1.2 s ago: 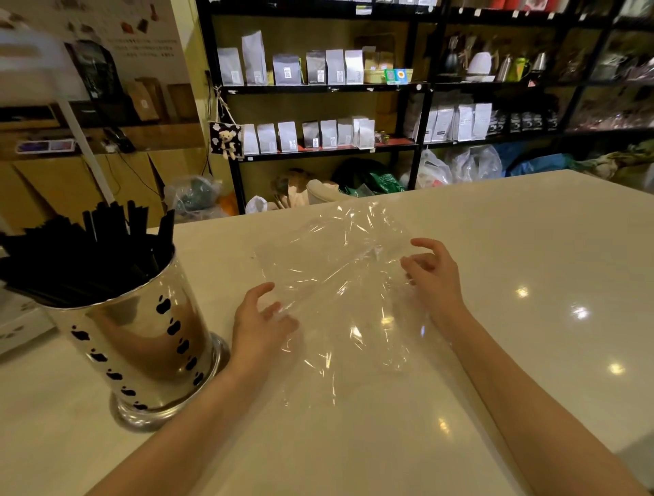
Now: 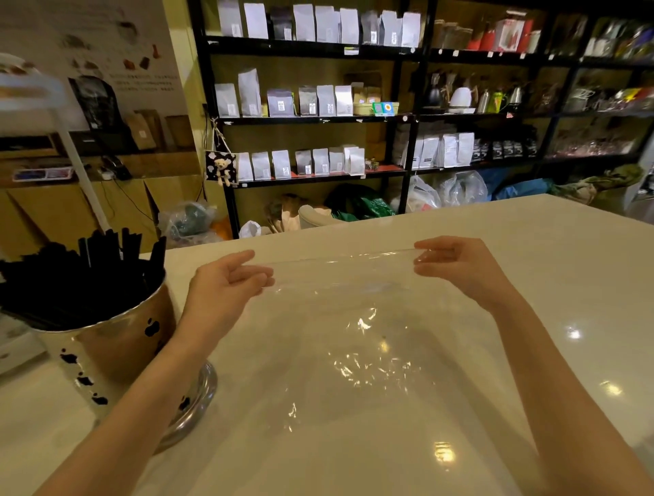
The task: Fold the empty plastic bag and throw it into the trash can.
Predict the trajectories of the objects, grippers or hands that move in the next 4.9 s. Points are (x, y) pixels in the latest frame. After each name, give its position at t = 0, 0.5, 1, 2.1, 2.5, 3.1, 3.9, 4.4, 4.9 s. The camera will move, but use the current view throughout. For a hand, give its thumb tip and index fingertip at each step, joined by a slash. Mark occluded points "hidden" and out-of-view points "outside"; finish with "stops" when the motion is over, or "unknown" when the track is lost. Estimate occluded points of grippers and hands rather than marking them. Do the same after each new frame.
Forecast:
clear plastic bag: (345, 327) (350, 306) (352, 284) (350, 262) (353, 307) (386, 317) outside outside outside
left hand: (265, 273)/(255, 246) (273, 237)/(270, 229) (301, 200)/(306, 192) (311, 242)/(286, 209) (312, 277)/(308, 253) (333, 301)/(332, 251) outside outside outside
right hand: (416, 271)/(413, 246) (423, 246)/(429, 245) (418, 255)/(410, 233) (414, 243)/(414, 214) (396, 288)/(390, 259) (411, 267)/(415, 274) (332, 441)/outside outside outside

